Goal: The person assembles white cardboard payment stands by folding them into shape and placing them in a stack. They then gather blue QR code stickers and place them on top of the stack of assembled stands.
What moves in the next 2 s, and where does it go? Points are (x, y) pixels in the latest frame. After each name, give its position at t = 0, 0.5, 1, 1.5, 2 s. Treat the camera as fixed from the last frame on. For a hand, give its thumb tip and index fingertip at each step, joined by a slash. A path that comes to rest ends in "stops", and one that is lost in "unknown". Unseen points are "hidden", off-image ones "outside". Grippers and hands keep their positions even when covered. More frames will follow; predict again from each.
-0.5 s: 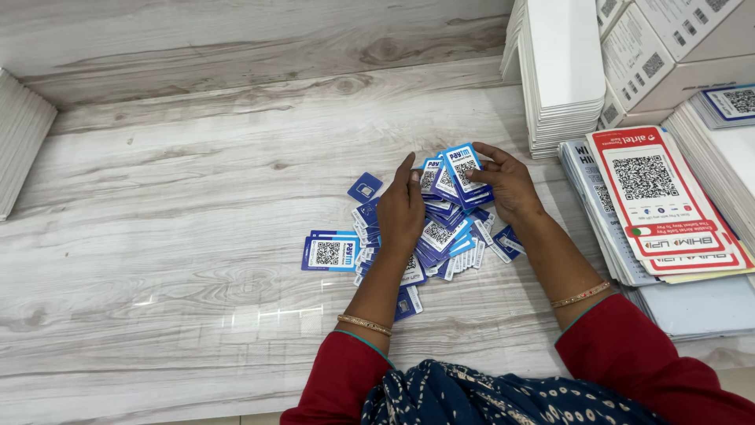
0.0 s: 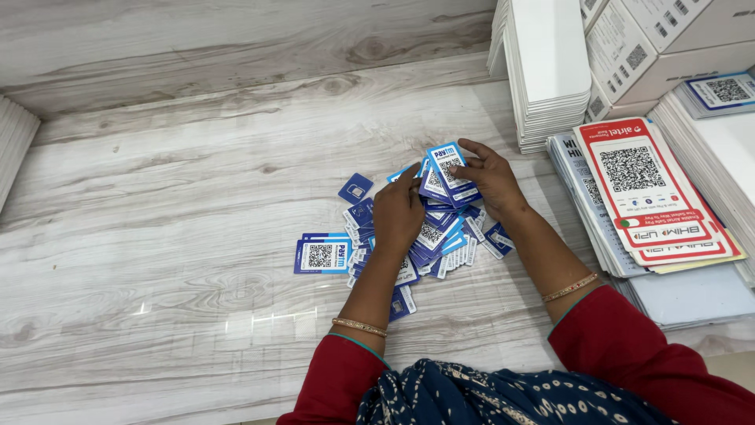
left hand: (413, 191)/(419, 164) (423, 168)/(409, 147) (423, 175)/(419, 156) (426, 185)/(414, 142) (424, 178)/(414, 143)
right hand: (451, 170)/(457, 142) (448, 162)/(459, 120) (441, 171)/(455, 122) (438, 180)/(446, 126) (438, 178)/(434, 138)

